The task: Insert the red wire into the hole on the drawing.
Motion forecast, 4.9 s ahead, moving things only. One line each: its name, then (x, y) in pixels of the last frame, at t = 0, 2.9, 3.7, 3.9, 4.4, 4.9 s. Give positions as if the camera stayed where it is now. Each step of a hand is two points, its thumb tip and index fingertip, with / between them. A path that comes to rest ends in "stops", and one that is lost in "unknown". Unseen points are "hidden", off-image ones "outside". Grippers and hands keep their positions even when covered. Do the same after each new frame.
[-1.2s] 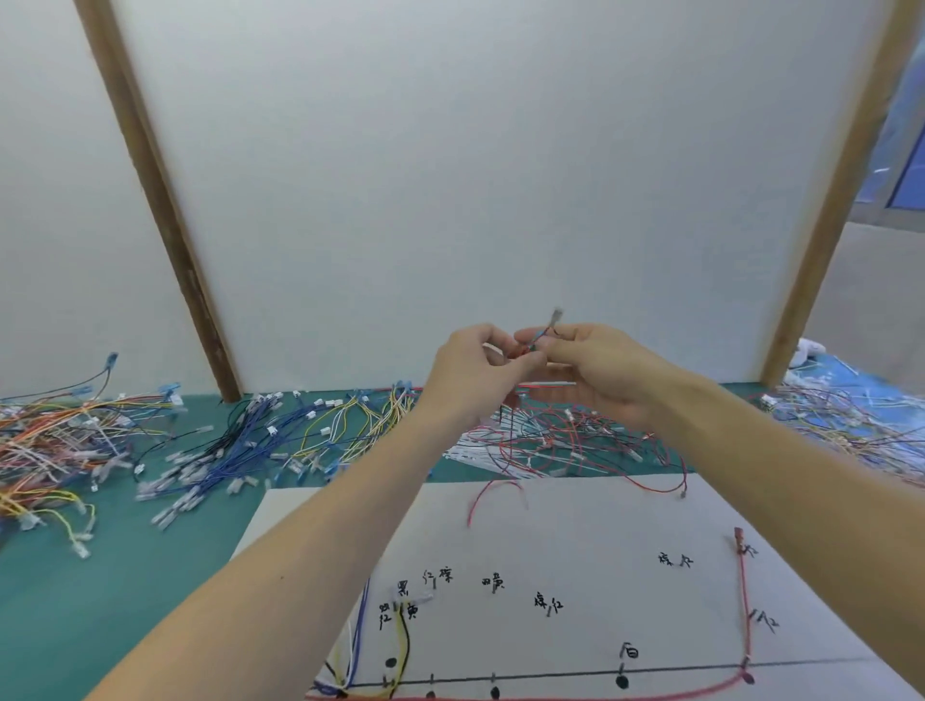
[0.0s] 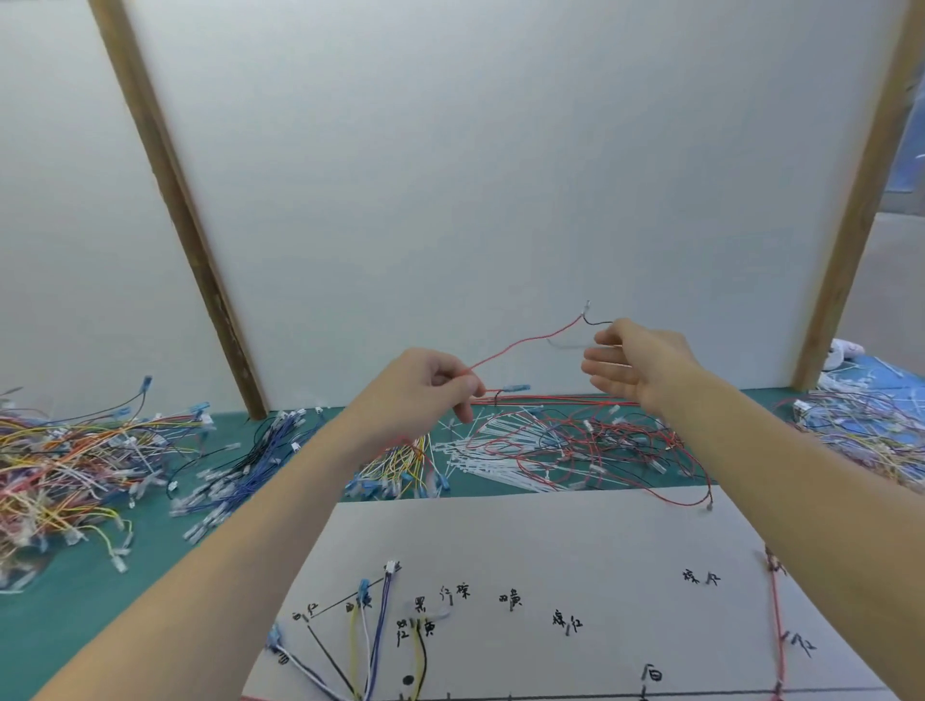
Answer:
red wire with dark branches and connectors: (517, 344) hidden outside outside outside outside

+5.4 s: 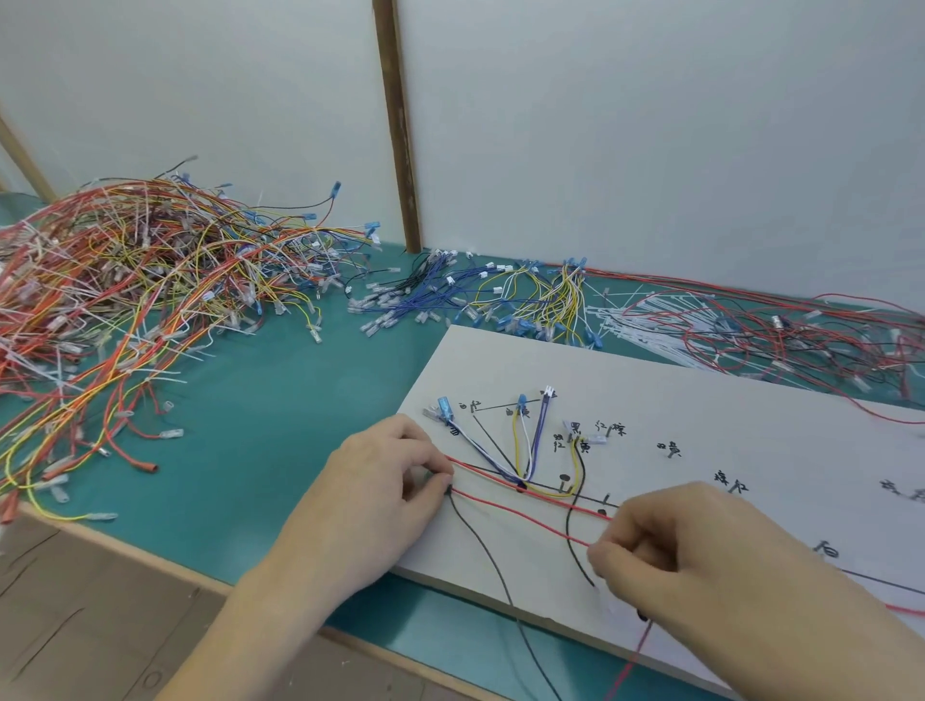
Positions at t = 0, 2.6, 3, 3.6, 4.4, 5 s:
red wire with dark branches and connectors: (571, 538) hidden (633, 525) (648, 516) (582, 470) (565, 484)

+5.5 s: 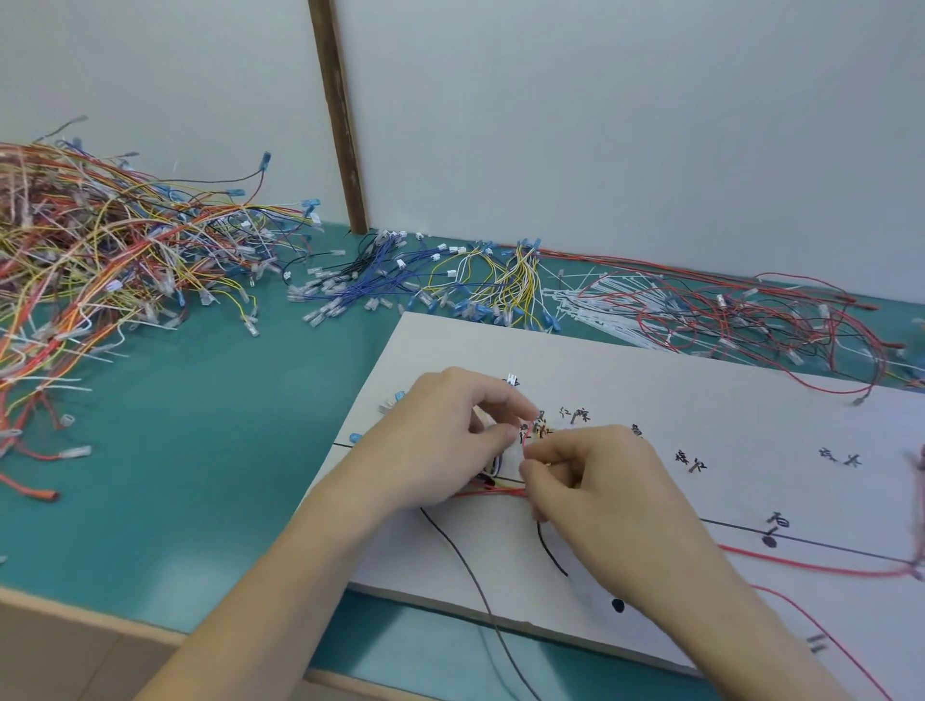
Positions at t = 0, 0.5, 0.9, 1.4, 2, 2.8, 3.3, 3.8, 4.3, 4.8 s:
red wire with dark branches and connectors: (517, 490) (559, 513) (663, 531) (755, 549) (813, 547) (888, 559) (646, 508) (647, 512) stops
left hand: (512, 426)/(537, 419) (525, 462)/(549, 471) (548, 485)/(554, 480) (624, 502)/(627, 493) (778, 533)/(785, 526) (914, 535)/(918, 530) (907, 541)/outside (917, 546)/outside (922, 546)/outside (877, 527)/(899, 514)
right hand: (534, 464)/(542, 492) (573, 538)/(547, 537) (705, 540)/(695, 544) (832, 560)/(841, 584) outside outside outside/(916, 438) (836, 433)/(851, 445) (848, 464)/(829, 459) outside/(872, 496)

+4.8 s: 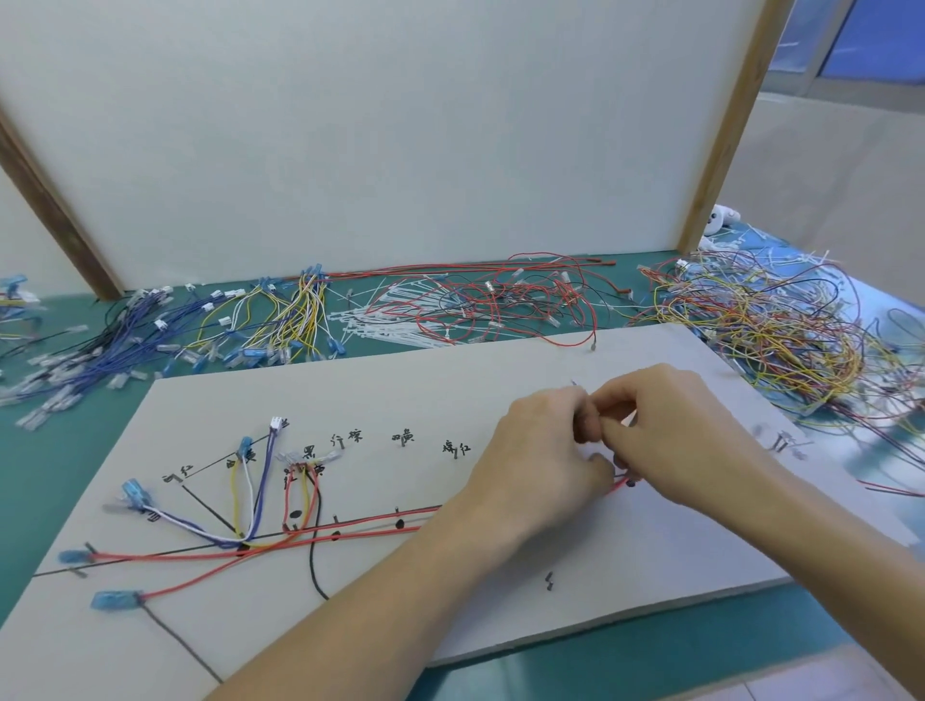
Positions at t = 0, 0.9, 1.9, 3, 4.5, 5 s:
red wire with dark branches and connectors: (426, 510) (418, 507) (418, 507) (418, 505) (453, 495) hidden
left hand: (591, 457)/(596, 442) (577, 424)/(590, 389) (635, 460)/(647, 465) (639, 461)/(669, 454) (464, 405)/(480, 396) unknown
right hand: (622, 424)/(586, 432) (611, 456)/(594, 472) (792, 440)/(793, 442) (766, 443)/(763, 430) (755, 440)/(758, 448) unknown

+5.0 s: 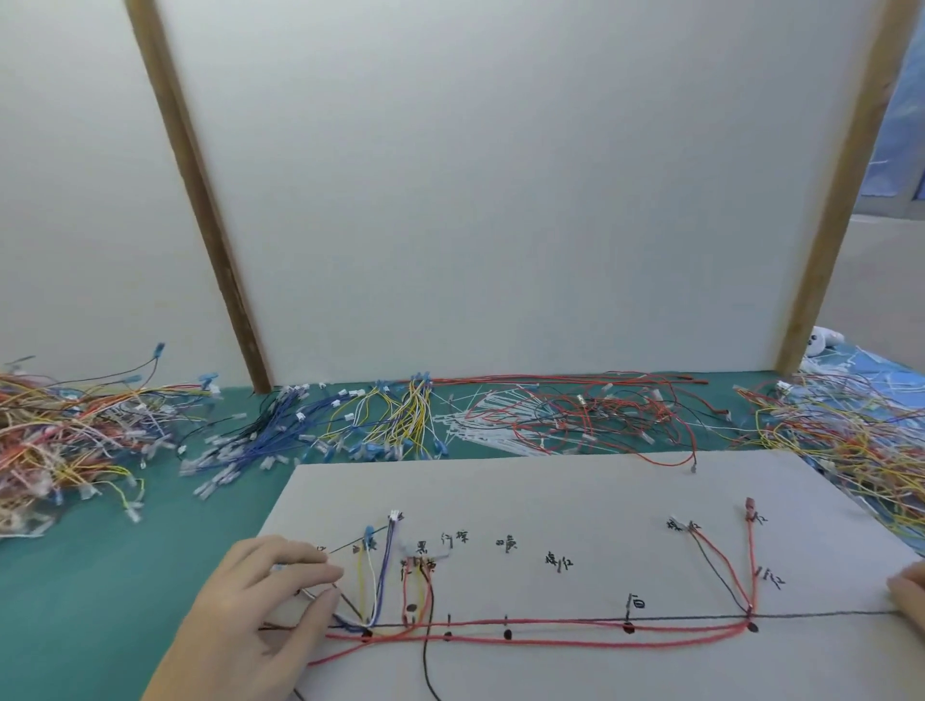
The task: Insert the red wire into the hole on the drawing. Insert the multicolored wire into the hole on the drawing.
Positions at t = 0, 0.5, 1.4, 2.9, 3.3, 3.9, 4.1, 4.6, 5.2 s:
multicolored wire with white connector: hidden hidden hidden hidden hidden hidden hidden (913, 484) outside

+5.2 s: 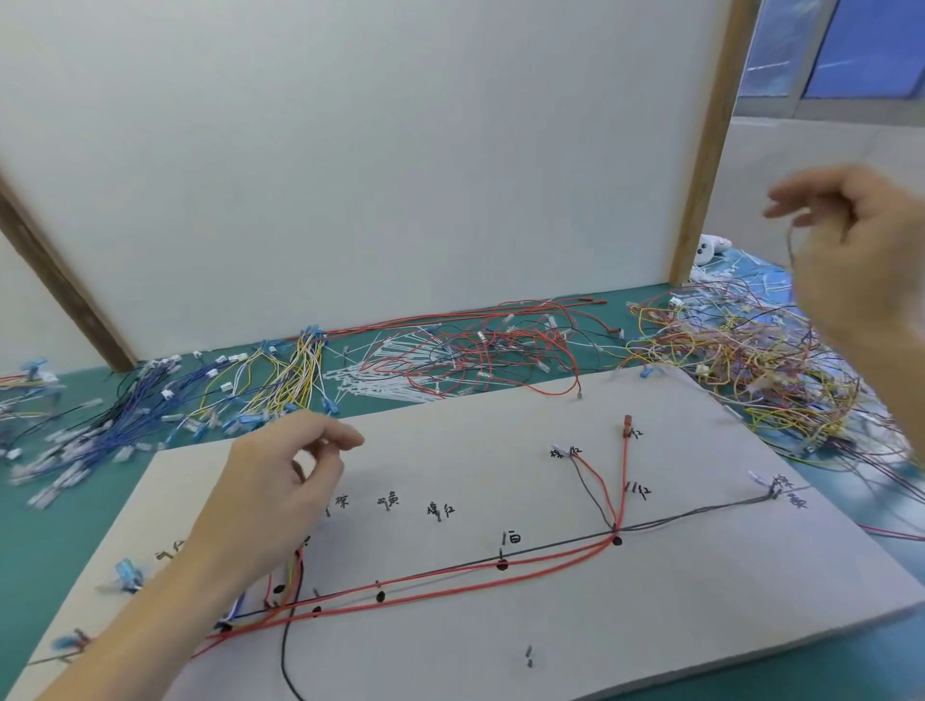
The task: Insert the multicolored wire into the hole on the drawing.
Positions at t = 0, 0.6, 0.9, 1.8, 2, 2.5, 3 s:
multicolored wire with white connector: (792, 260) (602, 357) (560, 365) (652, 183) (623, 135) (594, 255) (608, 229)
left hand: (329, 448)/(361, 439) (520, 363)/(536, 351) (505, 353)/(524, 317) (567, 35)/(590, 61) (488, 5)/(518, 15) (515, 185)/(529, 180) (483, 126)/(512, 124)
right hand: (829, 207)/(769, 187) (573, 421)/(528, 426) (584, 347)/(577, 348) (688, 278)/(699, 316) (742, 260)/(740, 284) (675, 316)/(690, 267) (651, 275)/(630, 272)

